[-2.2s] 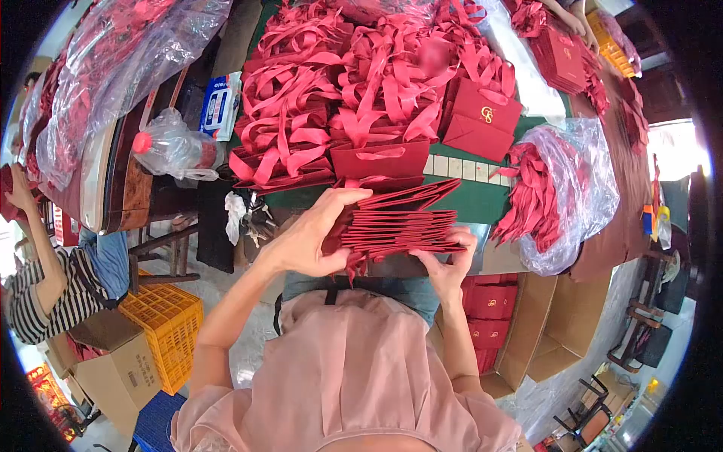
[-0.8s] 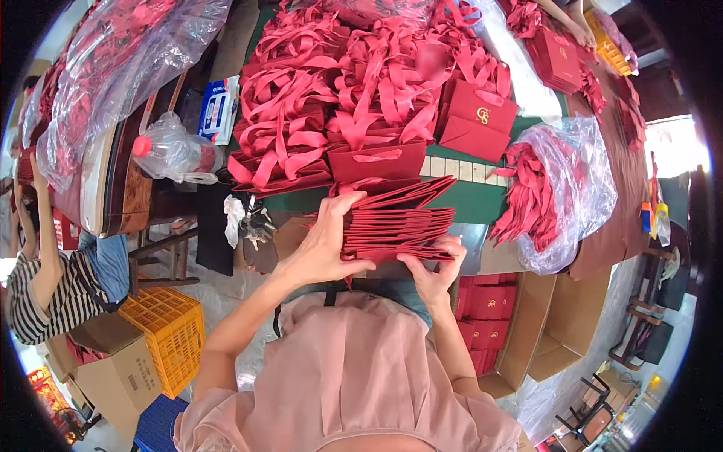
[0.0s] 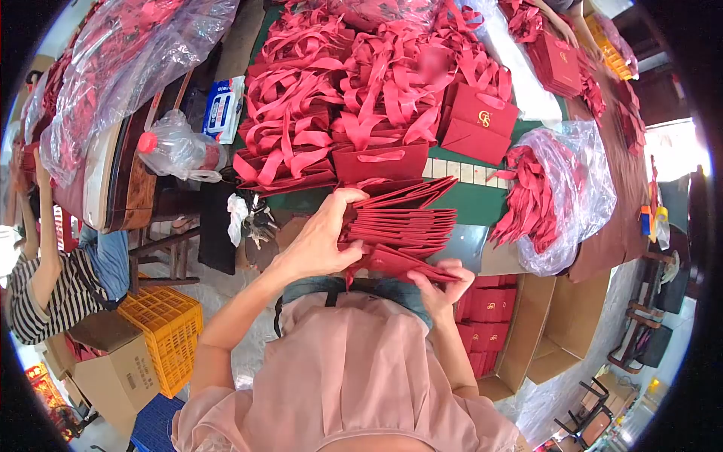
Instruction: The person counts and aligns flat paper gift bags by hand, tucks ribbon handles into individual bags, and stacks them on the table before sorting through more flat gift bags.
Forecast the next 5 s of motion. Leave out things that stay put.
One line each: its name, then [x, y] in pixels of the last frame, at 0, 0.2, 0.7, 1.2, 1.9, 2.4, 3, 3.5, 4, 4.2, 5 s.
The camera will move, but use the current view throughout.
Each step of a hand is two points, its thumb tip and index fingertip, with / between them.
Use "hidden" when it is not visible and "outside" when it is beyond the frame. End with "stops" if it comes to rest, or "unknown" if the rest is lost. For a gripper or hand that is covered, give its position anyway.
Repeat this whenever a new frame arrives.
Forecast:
stack of flat red gift bags: [398, 226] [398, 227] [398, 224] [396, 236] [393, 244] stops
left hand: [357, 244]/[362, 195] [358, 241]/[362, 194] [357, 266]/[368, 196] [360, 266]/[368, 222] [369, 277]/[361, 203] [373, 275]/[364, 208] [370, 270]/[354, 196] [363, 278]/[343, 205] [369, 268]/[361, 204] [370, 266]/[366, 215] [372, 267]/[366, 214]
right hand: [403, 278]/[447, 272] [388, 308]/[428, 297] [393, 253]/[433, 253] [383, 267]/[442, 232] [389, 270]/[437, 216] [380, 280]/[431, 227] [385, 281]/[439, 212] [390, 260]/[426, 230] [385, 265]/[428, 226] [386, 275]/[441, 222] [415, 279]/[438, 268]

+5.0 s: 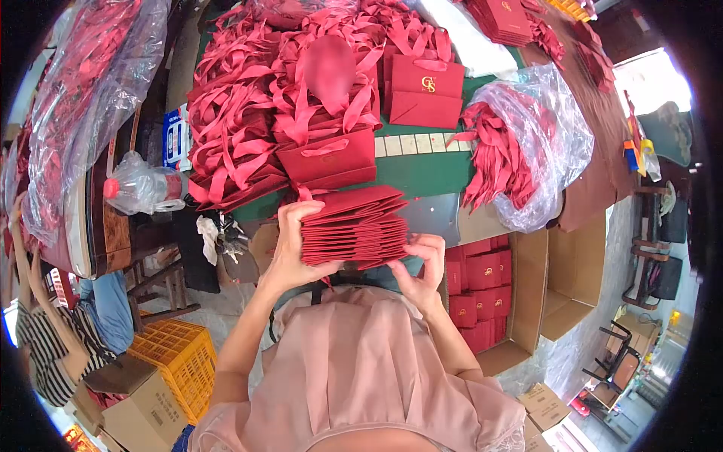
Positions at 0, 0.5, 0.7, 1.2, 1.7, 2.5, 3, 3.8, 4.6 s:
stack of flat red gift bags: [354, 231] [353, 231] [353, 231] [354, 230] [354, 231] [356, 230] [374, 232] [423, 225] [422, 239]
left hand: [339, 259]/[317, 207] [339, 258]/[317, 207] [338, 257]/[318, 207] [338, 257]/[319, 208] [338, 261]/[318, 208] [340, 258]/[321, 211] [356, 253]/[342, 221] [404, 220]/[404, 211] [407, 226]/[400, 203]
right hand: [385, 262]/[406, 246] [386, 260]/[408, 238] [387, 260]/[408, 238] [387, 260]/[412, 222] [413, 229]/[402, 181] [395, 277]/[400, 192] [393, 248]/[402, 221] [424, 266]/[422, 251] [453, 213]/[442, 210]

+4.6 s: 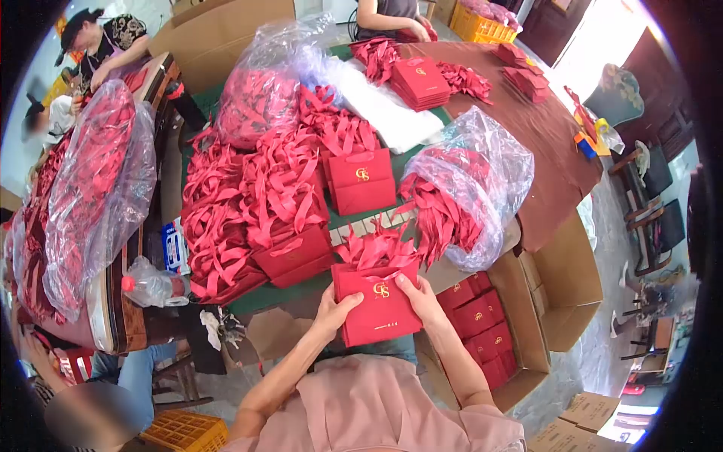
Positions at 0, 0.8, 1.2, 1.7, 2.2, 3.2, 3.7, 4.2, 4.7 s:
stack of flat red gift bags: [378, 302] [374, 296] [373, 294] [374, 300] [375, 300] [382, 253] [363, 149] [361, 146] [363, 143]
stack of red gift bags with ribbon handles: [360, 181] [360, 181] [358, 180] [357, 178] [356, 173] [378, 113] [411, 101] [436, 173] [418, 260]
left hand: [361, 294]/[355, 278] [355, 292]/[354, 281] [355, 290]/[352, 279] [357, 297]/[353, 285] [358, 297]/[354, 286] [364, 248]/[357, 238] [354, 144]/[332, 143] [354, 135]/[348, 134] [350, 136]/[326, 138]
right hand: [398, 275]/[392, 275] [391, 188]/[401, 172] [368, 173]/[378, 159] [364, 165]/[369, 158] [361, 158]/[361, 151] [398, 114]/[392, 119] [431, 115]/[419, 116] [468, 195]/[453, 186] [451, 274]/[444, 258]

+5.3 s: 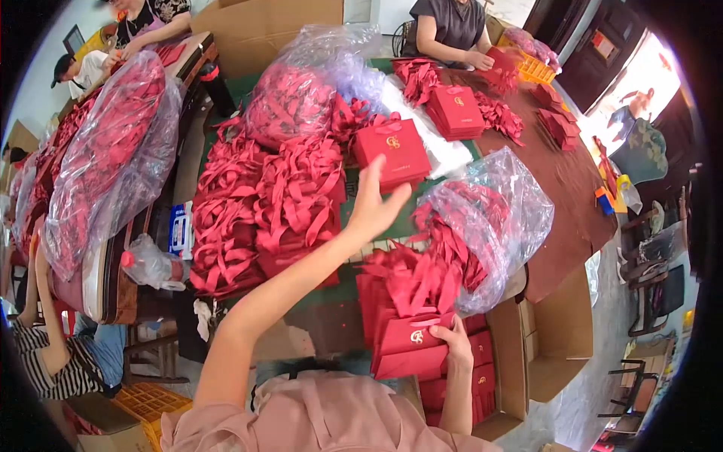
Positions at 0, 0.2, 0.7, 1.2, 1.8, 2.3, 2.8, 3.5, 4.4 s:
stack of red gift bags with ribbon handles: [409, 328] [386, 332] [307, 334] [291, 327] [295, 325] [291, 322] [298, 319] [292, 327] [296, 320]
left hand: [407, 189]/[378, 156] [381, 306]/[378, 248] [308, 362]/[273, 307] [261, 336]/[246, 317] [283, 330]/[281, 325] [256, 332]/[234, 305] [308, 349]/[266, 294] [230, 301]/[225, 285] [300, 345]/[277, 303]
right hand: [430, 330]/[432, 312] [405, 345]/[409, 312] [349, 344]/[329, 321] [325, 342]/[305, 310] [326, 344]/[315, 303] [324, 340]/[316, 309] [320, 334]/[316, 303] [324, 342]/[321, 319] [314, 342]/[313, 295]

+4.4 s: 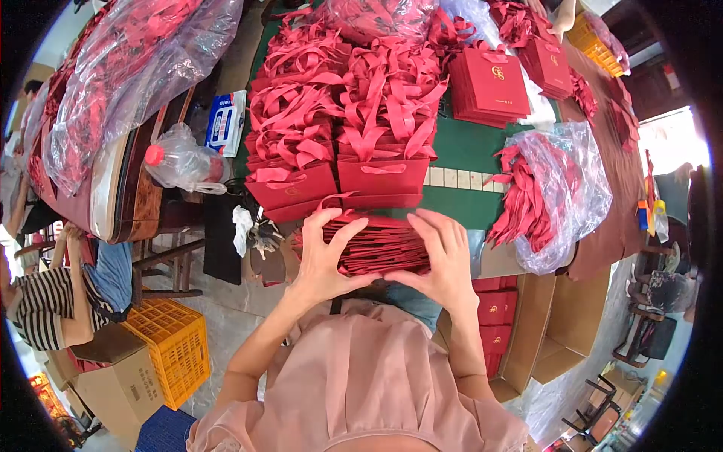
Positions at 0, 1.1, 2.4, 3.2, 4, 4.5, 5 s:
left hand: [372, 275]/[363, 221] [351, 272]/[361, 227] [344, 275]/[358, 229] [336, 263]/[354, 226] [336, 256]/[352, 224] [329, 252]/[352, 225] [347, 254]/[354, 231]
right hand: [394, 274]/[412, 218] [424, 287]/[438, 276] [406, 269]/[440, 247] [415, 292]/[430, 276] [404, 286]/[422, 269] [393, 284]/[410, 266] [391, 270]/[419, 247]

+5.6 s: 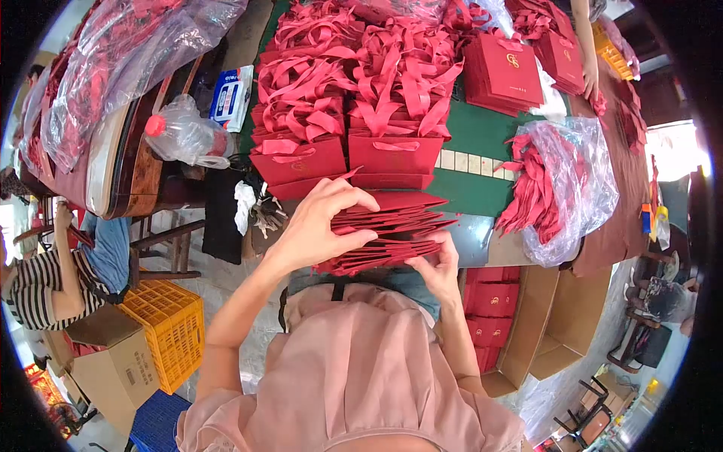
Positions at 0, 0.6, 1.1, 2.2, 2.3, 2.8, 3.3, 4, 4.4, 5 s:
stack of red gift bags with ribbon handles: [393, 231] [395, 233] [398, 228] [375, 252] [372, 258] [390, 230] [391, 225] [388, 225] [376, 239] [381, 221]
left hand: [369, 236]/[369, 210] [369, 232]/[369, 209] [363, 233]/[370, 206] [356, 219]/[367, 194] [356, 219]/[367, 195] [355, 223]/[367, 202] [358, 255]/[367, 199] [352, 247]/[361, 199] [345, 215]/[361, 194] [359, 260]/[364, 197]
right hand: [405, 260]/[422, 240] [428, 264]/[442, 243] [428, 246]/[448, 220] [394, 283]/[402, 260] [391, 284]/[398, 261] [412, 254]/[426, 234] [414, 244]/[429, 224] [412, 241]/[433, 213] [397, 262]/[413, 236] [396, 240]/[423, 210]

